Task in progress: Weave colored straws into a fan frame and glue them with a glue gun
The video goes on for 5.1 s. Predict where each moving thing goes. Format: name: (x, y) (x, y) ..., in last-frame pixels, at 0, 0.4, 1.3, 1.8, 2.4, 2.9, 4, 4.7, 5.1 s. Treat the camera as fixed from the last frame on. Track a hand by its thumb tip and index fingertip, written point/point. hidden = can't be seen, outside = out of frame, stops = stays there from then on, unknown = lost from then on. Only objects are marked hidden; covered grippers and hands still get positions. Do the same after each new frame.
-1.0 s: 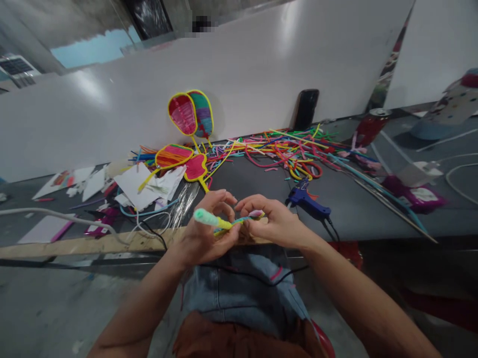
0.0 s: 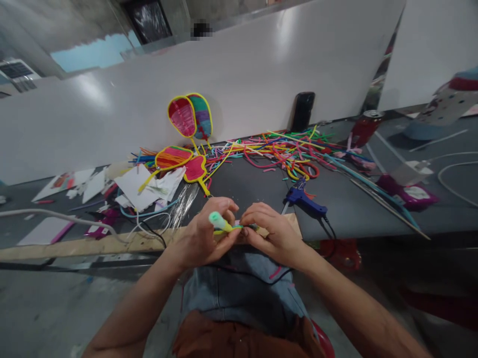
pink and teal woven fan with yellow frame: (238, 226) (237, 222) (239, 217) (244, 223) (241, 222) (243, 217) (248, 212) stops
left hand: (233, 229)/(236, 208) (229, 226)/(215, 199) (227, 245)/(232, 256) (238, 256)/(239, 265) (238, 255)/(241, 265) (236, 243)/(238, 249) (245, 227)/(245, 228) (246, 231)/(246, 232) (246, 228)/(244, 227)
right hand: (245, 228)/(241, 230) (249, 231)/(242, 213) (254, 225)/(245, 221) (259, 256)/(250, 242) (262, 247)/(258, 231) (255, 233)/(247, 229) (254, 230)/(252, 231) (254, 230)/(255, 236) (254, 229)/(254, 231)

